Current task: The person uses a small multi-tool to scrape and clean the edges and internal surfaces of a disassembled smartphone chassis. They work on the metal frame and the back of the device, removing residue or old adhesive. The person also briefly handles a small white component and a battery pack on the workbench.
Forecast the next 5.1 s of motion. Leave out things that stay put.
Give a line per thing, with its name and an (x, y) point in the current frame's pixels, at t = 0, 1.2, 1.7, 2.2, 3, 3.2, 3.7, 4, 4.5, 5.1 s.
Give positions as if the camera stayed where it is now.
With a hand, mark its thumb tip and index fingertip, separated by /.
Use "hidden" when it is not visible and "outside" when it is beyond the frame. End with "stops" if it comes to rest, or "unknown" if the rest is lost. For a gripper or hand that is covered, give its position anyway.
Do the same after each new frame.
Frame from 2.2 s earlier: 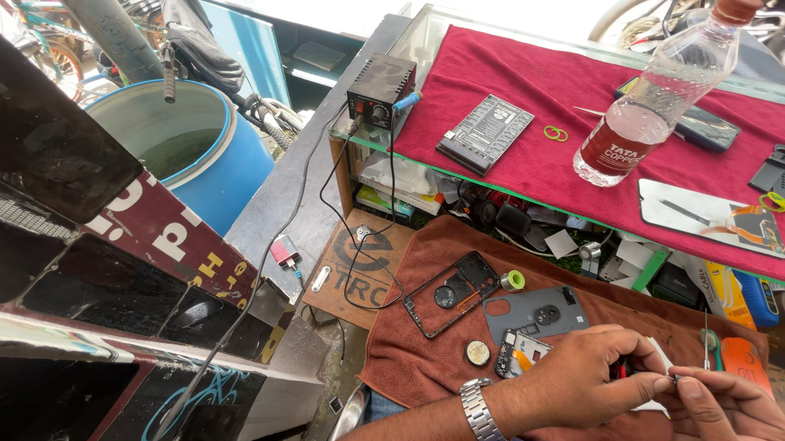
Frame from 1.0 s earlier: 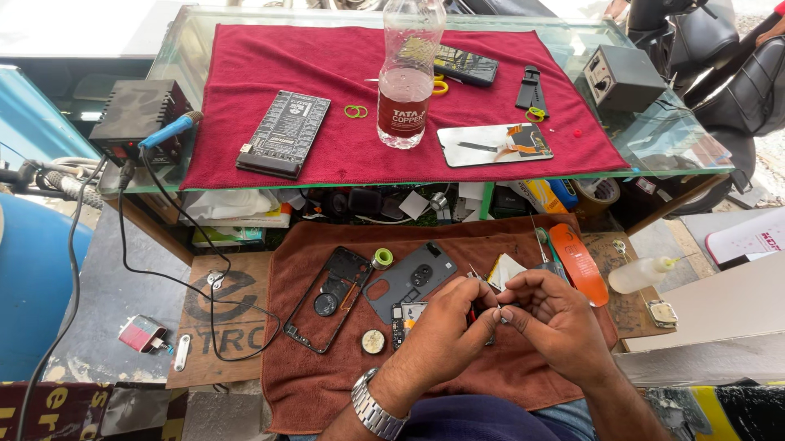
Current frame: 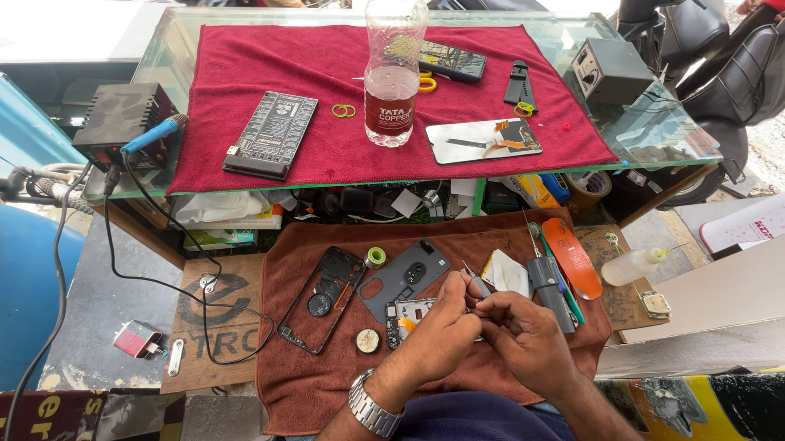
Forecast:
smartphone chassis with orange flex cable: (407, 320) (407, 320) (407, 320) (452, 316) (398, 279) (386, 277) (337, 257) (346, 255) (396, 263) (423, 271)
left hand: (475, 315)/(480, 299) (475, 322)/(469, 276) (405, 253)/(399, 267) (453, 353)/(464, 292) (414, 305)/(400, 234) (406, 298)/(389, 230) (340, 254)/(358, 236) (352, 253)/(365, 238) (416, 280)/(390, 220) (437, 303)/(429, 242)
right hand: (481, 325)/(478, 308) (483, 306)/(490, 321) (513, 288)/(512, 301) (510, 295)/(508, 287) (519, 309)/(511, 285) (520, 308)/(508, 284) (517, 296)/(512, 286) (502, 300)/(504, 291) (507, 302)/(514, 299) (504, 298)/(513, 292)

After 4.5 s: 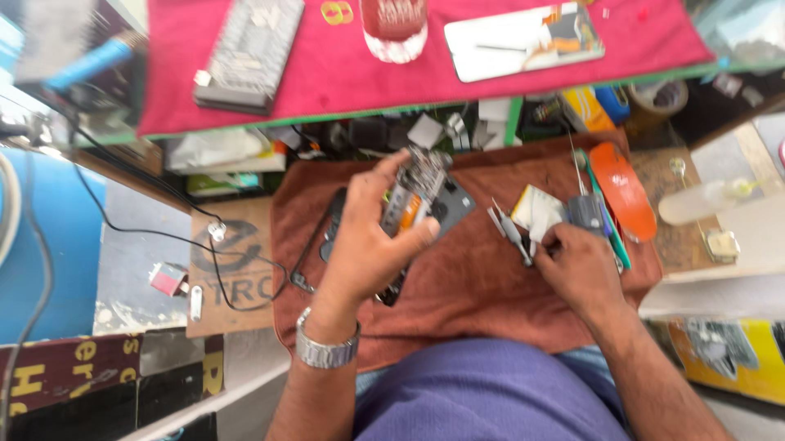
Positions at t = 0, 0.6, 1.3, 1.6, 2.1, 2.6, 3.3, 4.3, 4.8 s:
smartphone chassis with orange flex cable: (411, 208) (444, 217) (463, 227) (469, 228) (472, 246) (489, 262) (466, 246) (484, 272) (439, 260)
tiny dark phone component: hidden hidden hidden hidden (539, 239) (533, 262) hidden hidden hidden
left hand: (435, 229)/(403, 158) (459, 254)/(450, 183) (473, 265)/(478, 201) (486, 265)/(454, 169) (502, 273)/(452, 177) (512, 292)/(475, 184) (504, 260)/(437, 164) (435, 250)/(403, 210) (338, 212)/(376, 198)
right hand: (538, 246)/(546, 243) (534, 242)/(545, 234) (540, 247)/(545, 239) (536, 246)/(540, 241) (548, 249)/(545, 232) (540, 276)/(542, 257) (518, 278)/(496, 248) (564, 284)/(475, 278) (511, 252)/(474, 255)

